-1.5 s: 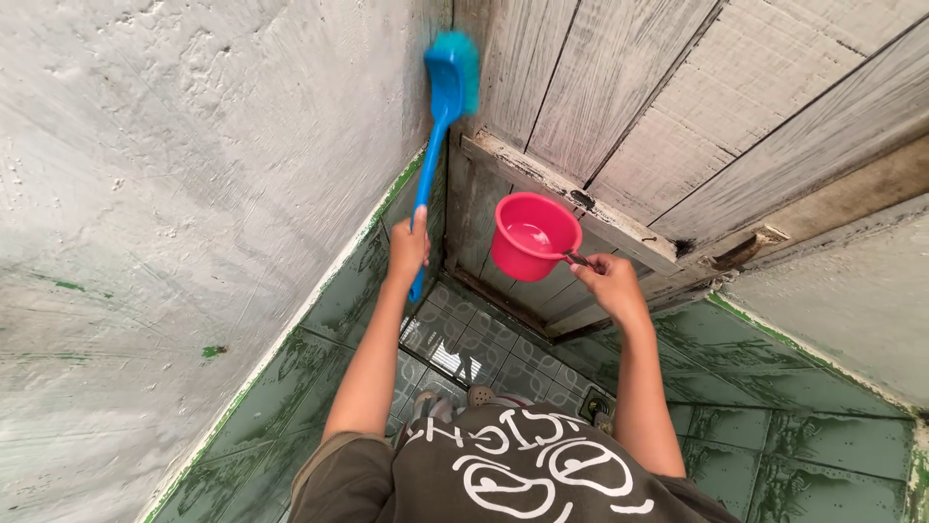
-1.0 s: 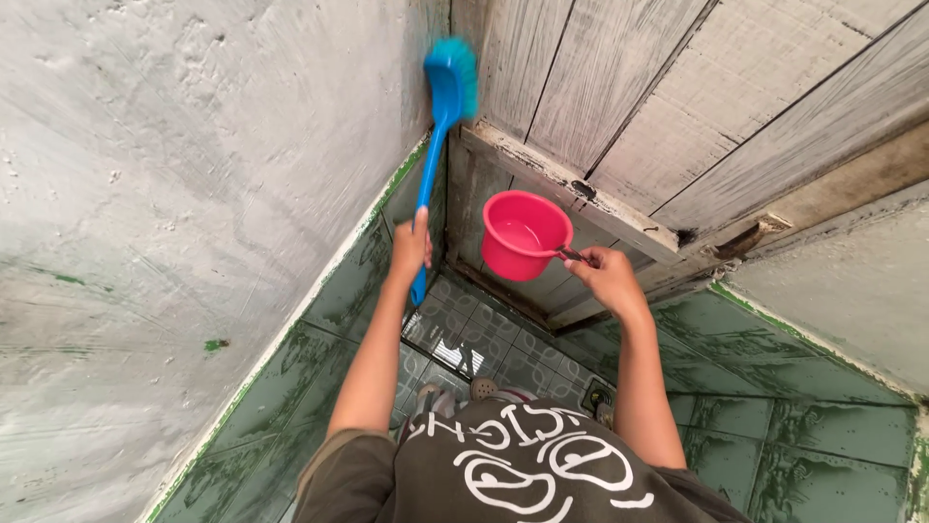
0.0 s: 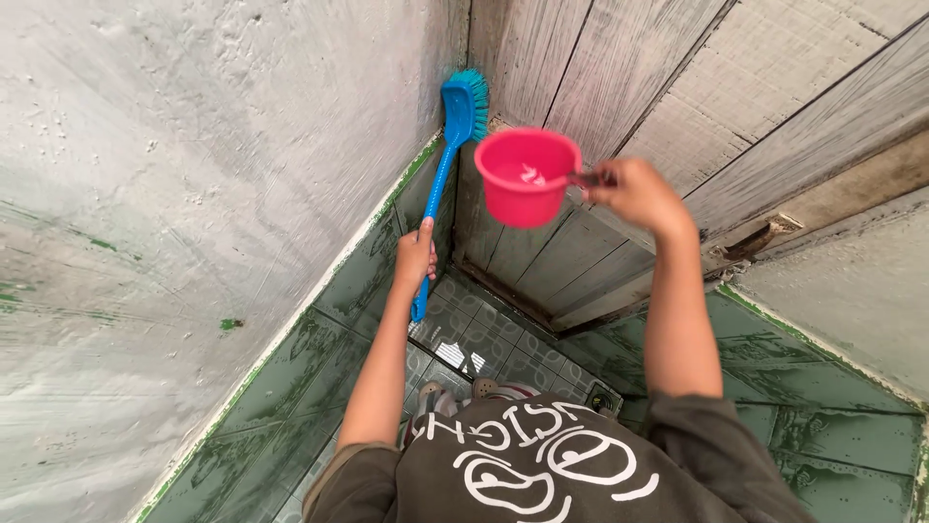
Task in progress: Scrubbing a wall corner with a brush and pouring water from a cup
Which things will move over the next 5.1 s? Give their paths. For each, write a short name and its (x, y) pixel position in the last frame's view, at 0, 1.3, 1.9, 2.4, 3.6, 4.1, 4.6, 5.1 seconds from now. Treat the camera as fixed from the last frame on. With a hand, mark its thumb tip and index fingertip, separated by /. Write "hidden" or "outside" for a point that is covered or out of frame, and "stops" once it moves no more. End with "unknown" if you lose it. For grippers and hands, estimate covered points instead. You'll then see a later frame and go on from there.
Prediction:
blue long-handled scrub brush: (441, 174) (442, 182) (443, 179) (437, 116) (448, 181) (458, 179) (458, 129) (452, 160)
pink plastic cup with handle: (525, 177) (532, 119) (519, 108) (536, 181) (539, 228) (536, 243) (541, 231) (538, 233)
left hand: (430, 218)/(435, 251) (433, 225)/(434, 259) (432, 225)/(433, 257) (426, 165)/(433, 201) (436, 219)/(441, 253) (448, 223)/(457, 256) (442, 190)/(452, 224) (438, 212)/(444, 244)
right hand: (579, 202)/(590, 192) (597, 102)/(612, 98) (589, 87)/(599, 84) (599, 174)/(600, 170) (588, 222)/(592, 214) (580, 241)/(585, 233) stops

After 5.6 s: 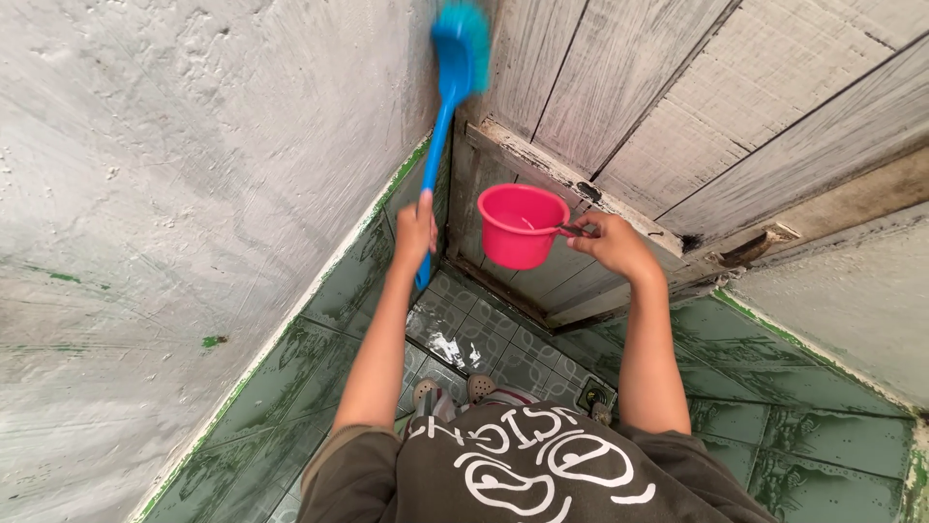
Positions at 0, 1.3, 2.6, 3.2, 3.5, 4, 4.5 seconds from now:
blue long-handled scrub brush: (443, 126) (440, 133) (453, 78) (448, 83) outside (441, 12) (439, 63)
pink plastic cup with handle: (521, 225) (549, 235) (531, 203) (523, 204) (525, 199) (536, 207) (530, 212)
left hand: (426, 191)/(435, 230) (434, 197)/(445, 231) (434, 155)/(443, 187) (433, 158)/(438, 191) (417, 81)/(429, 123) (420, 109)/(434, 151) (420, 139)/(435, 178)
right hand: (567, 245)/(568, 232) (598, 257)/(599, 242) (581, 238)/(575, 217) (567, 246)/(568, 220) (569, 242)/(570, 219) (580, 252)/(582, 230) (575, 253)/(576, 229)

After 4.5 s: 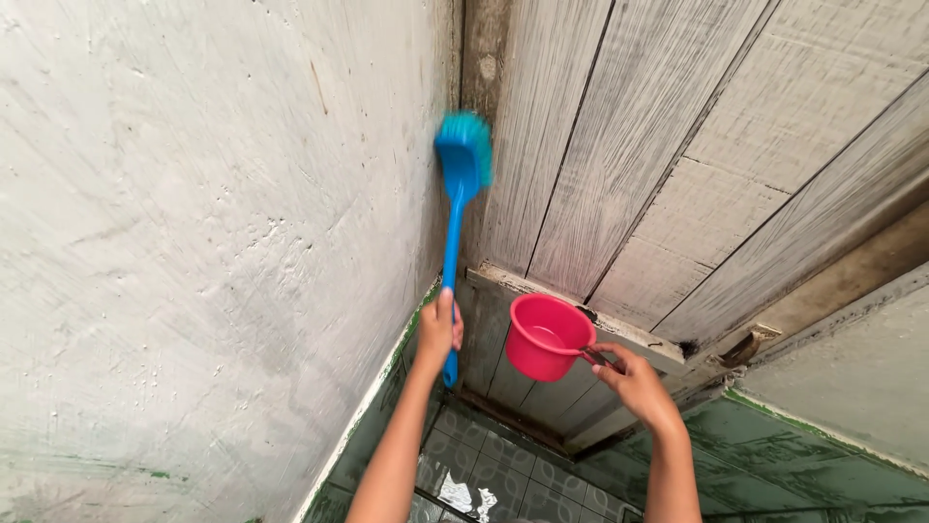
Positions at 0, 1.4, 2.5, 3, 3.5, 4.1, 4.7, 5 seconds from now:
blue long-handled scrub brush: (456, 230) (446, 181) (443, 193) (439, 226) (436, 238) (437, 238) (438, 243) (442, 235)
pink plastic cup with handle: (547, 337) (543, 335) (542, 327) (531, 257) (483, 133) (480, 129) (485, 157) (546, 217)
left hand: (446, 288)/(460, 318) (436, 247)/(444, 285) (431, 256)/(438, 293) (426, 287)/(431, 322) stops
right hand: (595, 368)/(590, 347) (591, 369)/(586, 347) (588, 361)/(587, 345) (596, 285)/(596, 270) (590, 122)/(583, 123) (574, 111)/(560, 115) (578, 151)/(564, 140) (627, 203)/(617, 188)

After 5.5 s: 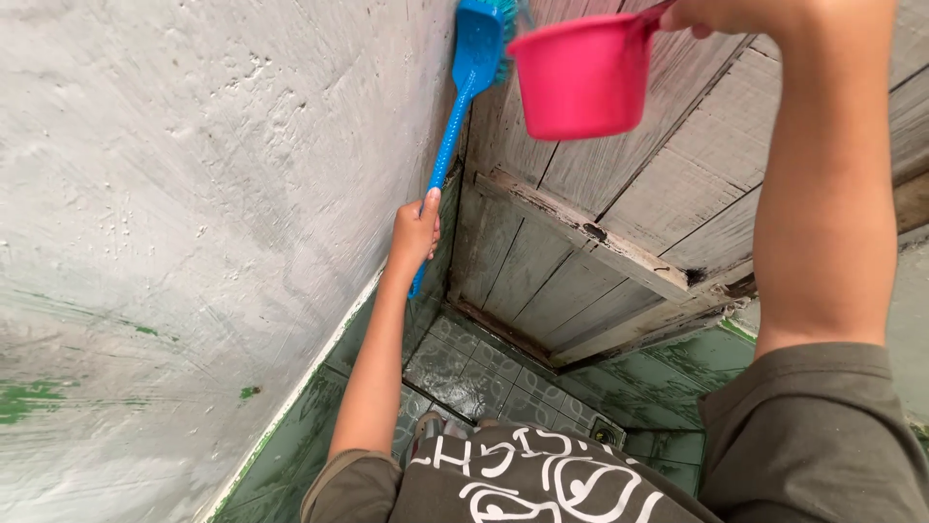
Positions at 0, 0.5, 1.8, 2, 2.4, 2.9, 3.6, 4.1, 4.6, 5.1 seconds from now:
blue long-handled scrub brush: (454, 126) (459, 136) (465, 124) (463, 112) (461, 125) (465, 98) (462, 140) (461, 121) (460, 91) (461, 70)
pink plastic cup with handle: (582, 76) (577, 156) (537, 236) (548, 235) (540, 237) (552, 238) (555, 228) (561, 227) (552, 223) (552, 224)
left hand: (437, 192)/(440, 228) (443, 198)/(446, 235) (451, 193)/(460, 231) (448, 181)/(459, 222) (445, 190)/(453, 228) (444, 167)/(457, 210) (449, 203)/(459, 241) (445, 188)/(456, 229) (440, 162)/(451, 212) (440, 142)/(452, 194)
right hand: (686, 42)/(670, 42) (656, 124)/(654, 114) (588, 263)/(590, 251) (597, 263)/(600, 251) (588, 265)/(592, 252) (598, 266)/(601, 255) (596, 263)/(603, 250) (603, 270)/(607, 257) (596, 261)/(601, 247) (596, 261)/(601, 248)

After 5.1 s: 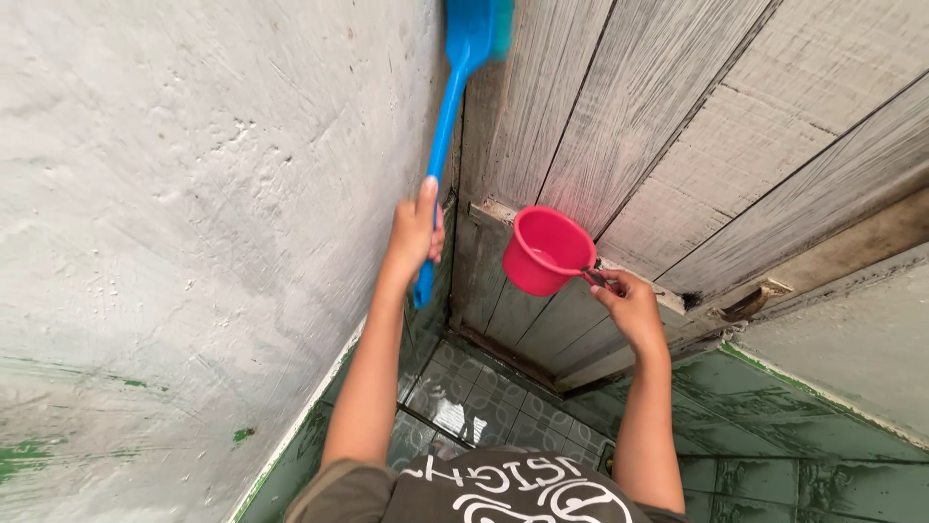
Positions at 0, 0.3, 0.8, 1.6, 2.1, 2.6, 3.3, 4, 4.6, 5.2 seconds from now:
blue long-handled scrub brush: (450, 110) (454, 169) (456, 183) (453, 122) (454, 139) (459, 179) (457, 150) (452, 206) (453, 212) (459, 143)
pink plastic cup with handle: (547, 251) (550, 257) (549, 267) (546, 260) (548, 262) (550, 264) (558, 266) (557, 271) stops
left hand: (431, 179)/(445, 227) (439, 227)/(453, 270) (446, 237)/(461, 282) (443, 175)/(459, 225) (444, 202)/(457, 249) (451, 236)/(466, 279) (443, 214)/(459, 261) (443, 259)/(455, 299) (446, 262)/(458, 298) (448, 206)/(466, 252)
right hand: (592, 288)/(597, 274) (592, 294)/(596, 279) (592, 302)/(598, 289) (591, 296)/(596, 283) (592, 298)/(596, 285) (594, 297)/(598, 286) (601, 302)/(607, 289) (601, 305)/(604, 294) stops

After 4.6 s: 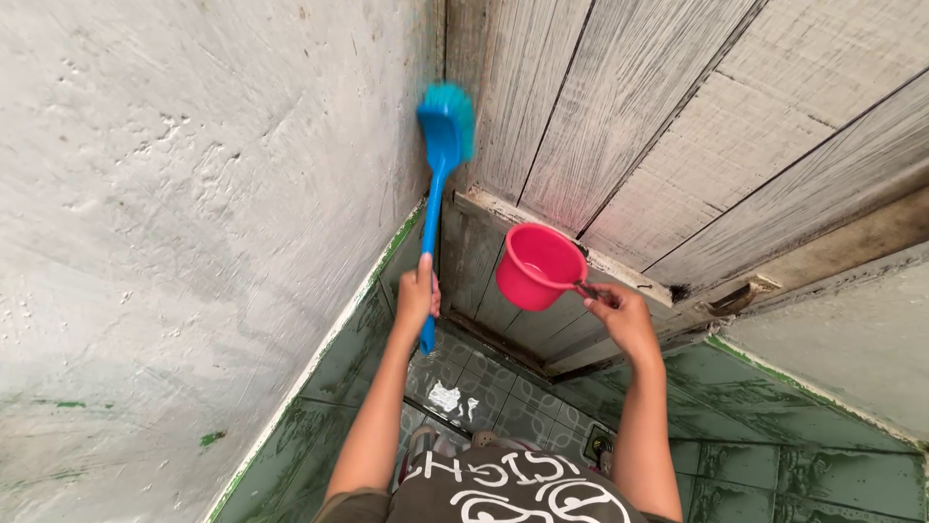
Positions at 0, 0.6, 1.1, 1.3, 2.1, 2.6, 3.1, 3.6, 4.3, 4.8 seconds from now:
blue long-handled scrub brush: (434, 202) (437, 130) (434, 140) (429, 132) (433, 128) (434, 133) (440, 220) (436, 129) (433, 217) (440, 167)
pink plastic cup with handle: (540, 266) (536, 265) (535, 266) (530, 271) (530, 272) (546, 272) (558, 285) (548, 287) (524, 290) (536, 288)
left hand: (427, 254)/(439, 291) (427, 197)/(446, 245) (424, 203)/(444, 247) (419, 199)/(436, 241) (420, 189)/(439, 232) (429, 197)/(447, 238) (440, 268)/(455, 301) (433, 182)/(454, 226) (431, 263)/(443, 301) (435, 226)/(453, 270)
right hand: (582, 302)/(587, 287) (580, 299)/(584, 284) (578, 300)/(581, 287) (574, 306)/(577, 293) (572, 307)/(576, 292) (590, 306)/(592, 291) (607, 316)/(607, 300) (601, 314)/(599, 297) (576, 315)/(574, 299) (587, 319)/(586, 303)

